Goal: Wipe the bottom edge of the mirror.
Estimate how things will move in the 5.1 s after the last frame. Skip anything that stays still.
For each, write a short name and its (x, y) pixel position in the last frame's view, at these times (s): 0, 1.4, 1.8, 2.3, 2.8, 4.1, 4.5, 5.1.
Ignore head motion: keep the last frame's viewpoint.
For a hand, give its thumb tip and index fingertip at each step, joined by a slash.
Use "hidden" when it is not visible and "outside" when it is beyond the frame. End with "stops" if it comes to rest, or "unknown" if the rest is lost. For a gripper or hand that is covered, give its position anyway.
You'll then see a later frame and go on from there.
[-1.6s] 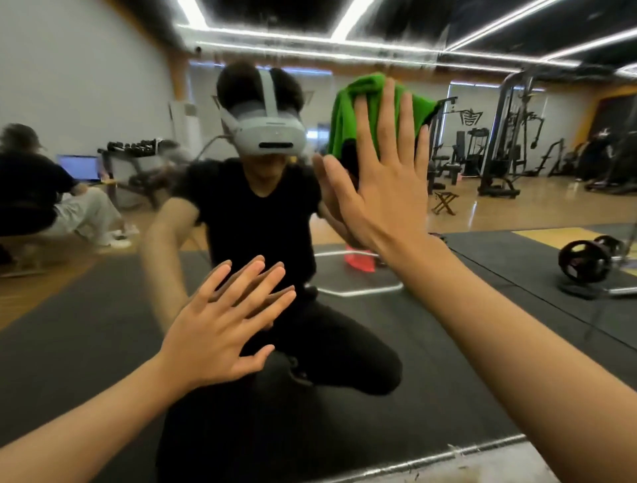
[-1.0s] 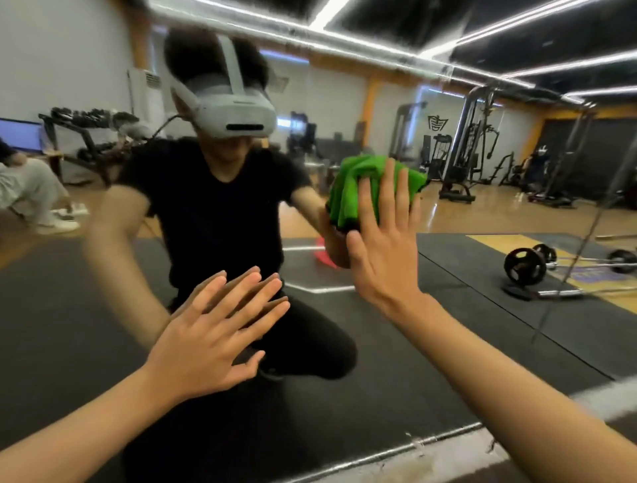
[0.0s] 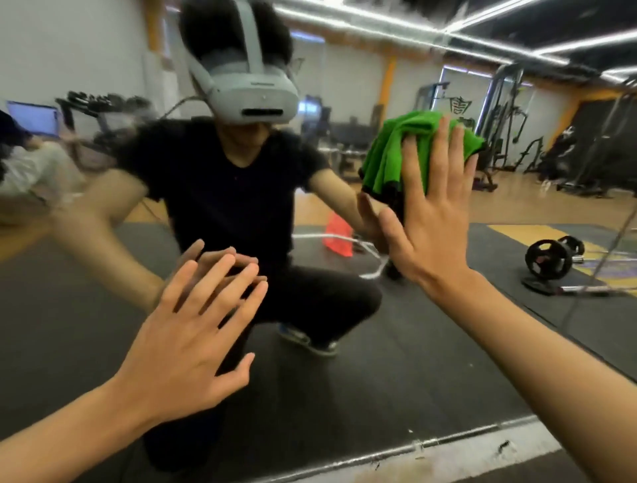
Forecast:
green cleaning cloth: (418, 157) (415, 159) (473, 7) (402, 139) outside (403, 248) (509, 62) (549, 2)
left hand: (251, 342)/(256, 273) (337, 198)/(321, 120) (331, 204)/(327, 124) (329, 200)/(322, 123) (329, 203)/(322, 125) (329, 200)/(325, 126) (335, 200)/(340, 132) (350, 262)/(370, 196)
right hand: (382, 190)/(412, 132) (386, 207)/(405, 141) (431, 71)/outside (391, 196)/(382, 122) outside (421, 290)/(391, 248) (460, 113)/(498, 33) (504, 42)/outside

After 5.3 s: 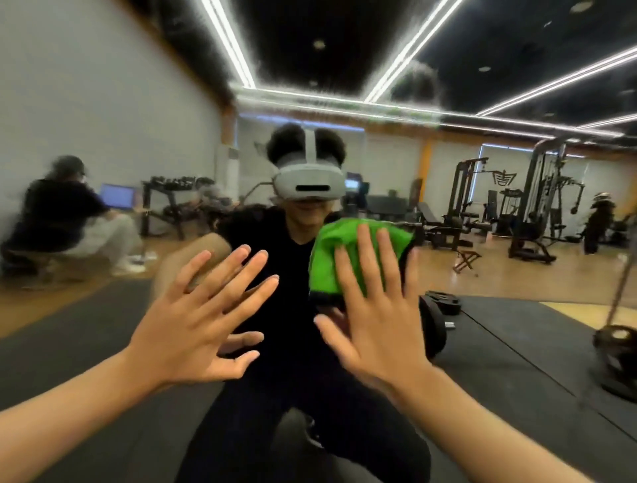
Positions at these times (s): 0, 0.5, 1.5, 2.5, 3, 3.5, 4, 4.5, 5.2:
green cleaning cloth: (360, 261) (400, 150) (402, 308) outside (391, 355) outside outside (393, 440) (382, 348)
left hand: (257, 332)/(268, 267) (257, 325)/(269, 268) (255, 324)/(270, 267) (253, 460)/(286, 404) (257, 474)/(287, 407) (246, 470)/(285, 423) (243, 477)/(284, 430) (244, 482)/(282, 430) (251, 478)/(287, 425)
right hand: (319, 306)/(341, 243) (351, 183)/(397, 123) (359, 350)/(392, 292) outside/(332, 480) (353, 389)/(376, 333) outside outside (357, 461)/(386, 418) (351, 375)/(381, 332)

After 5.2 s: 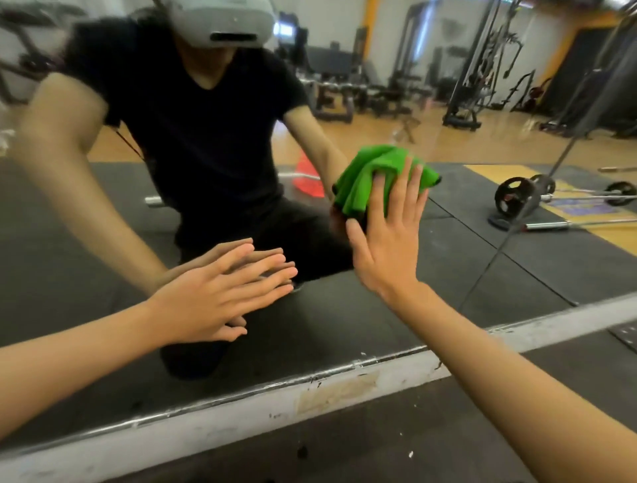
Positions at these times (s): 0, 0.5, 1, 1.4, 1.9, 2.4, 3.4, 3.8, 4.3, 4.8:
green cleaning cloth: (380, 181) (395, 245) (440, 208) (428, 210) (467, 112) (477, 105) outside outside outside outside
left hand: (259, 307)/(287, 263) (257, 306)/(289, 262) (339, 276)/(377, 220) (420, 29)/outside (404, 36)/outside (395, 43)/outside (396, 44)/outside (399, 11)/outside (386, 21)/outside outside
right hand: (352, 209)/(376, 168) (372, 269)/(391, 238) (405, 231)/(434, 193) (407, 232)/(418, 199) (431, 154)/(462, 94) (440, 140)/(471, 79) (482, 16)/outside outside outside unknown

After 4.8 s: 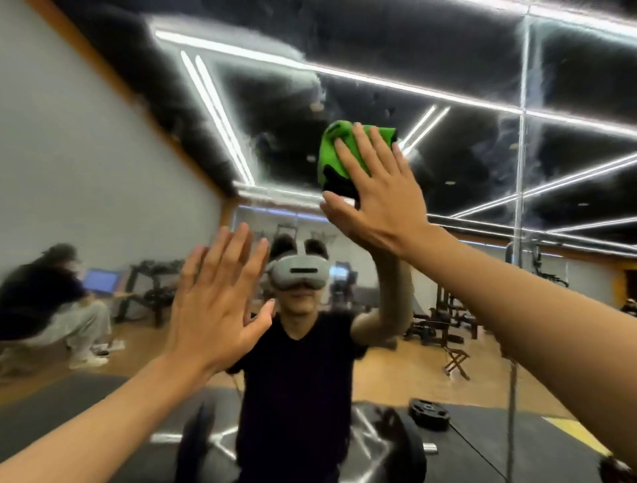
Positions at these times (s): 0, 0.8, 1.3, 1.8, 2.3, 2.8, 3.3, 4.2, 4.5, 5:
green cleaning cloth: (353, 159) (451, 116) (256, 90) (447, 102) (460, 122) (481, 225) (261, 148) (466, 220) (503, 108) (482, 287)
left hand: (266, 300)/(258, 238) (273, 288)/(267, 229) (268, 287)/(263, 229) (274, 286)/(265, 227) (271, 287)/(268, 227) (270, 287)/(265, 227) (268, 286)/(263, 227) (351, 307)/(350, 247) (348, 304)/(347, 247) (350, 312)/(347, 250)
right hand: (328, 189)/(343, 139) (414, 141)/(441, 108) (224, 123)/(234, 75) (391, 109)/(441, 92) (427, 144)/(446, 106) (449, 250)/(474, 204) (234, 176)/(238, 137) (438, 248)/(449, 200) (471, 126)/(492, 89) (452, 323)/(466, 268)

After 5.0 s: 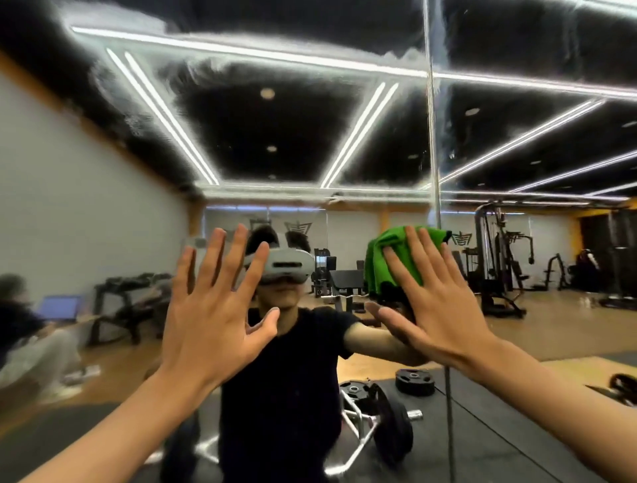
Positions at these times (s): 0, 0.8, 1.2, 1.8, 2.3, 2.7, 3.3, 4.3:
green cleaning cloth: (403, 261) (350, 152) (325, 301) (395, 280) (387, 260) (226, 123) (106, 102) (406, 281)
right hand: (377, 302)/(387, 244) (339, 177)/(340, 131) (340, 345)/(311, 291) (377, 326)/(375, 264) (363, 307)/(374, 242) (192, 159)/(202, 111) (62, 130)/(75, 89) (380, 305)/(396, 260)

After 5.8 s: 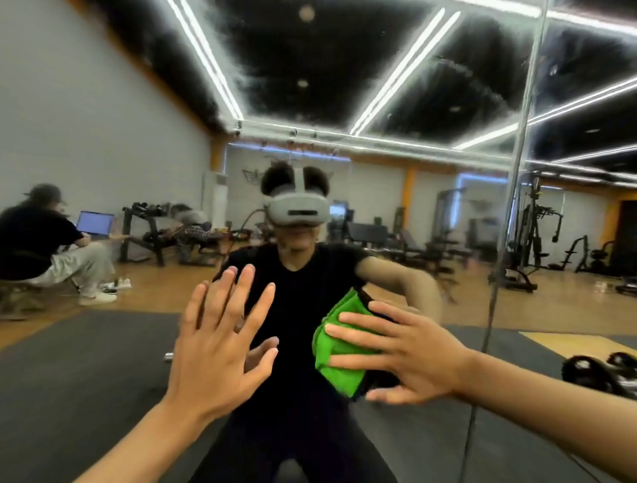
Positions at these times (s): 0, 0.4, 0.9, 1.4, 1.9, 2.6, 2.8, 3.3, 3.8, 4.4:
green cleaning cloth: (346, 344) (326, 201) (284, 166) (411, 185) (479, 139) (436, 336) (428, 391) (428, 265) (347, 389) (419, 429)
left hand: (268, 340)/(264, 281) (270, 338)/(264, 282) (268, 340)/(264, 284) (268, 338)/(264, 282) (295, 367)/(279, 292) (298, 376)/(286, 302) (294, 375)/(278, 309) (285, 440)/(274, 368) (280, 442)/(271, 366) (275, 437)/(276, 381)
right hand: (361, 388)/(325, 348) (302, 257)/(304, 194) (265, 215)/(264, 152) (374, 220)/(397, 165) (446, 171)/(466, 122) (402, 367)/(420, 321) (401, 423)/(409, 376) (401, 285)/(415, 244) (333, 426)/(327, 379) (392, 452)/(409, 407)

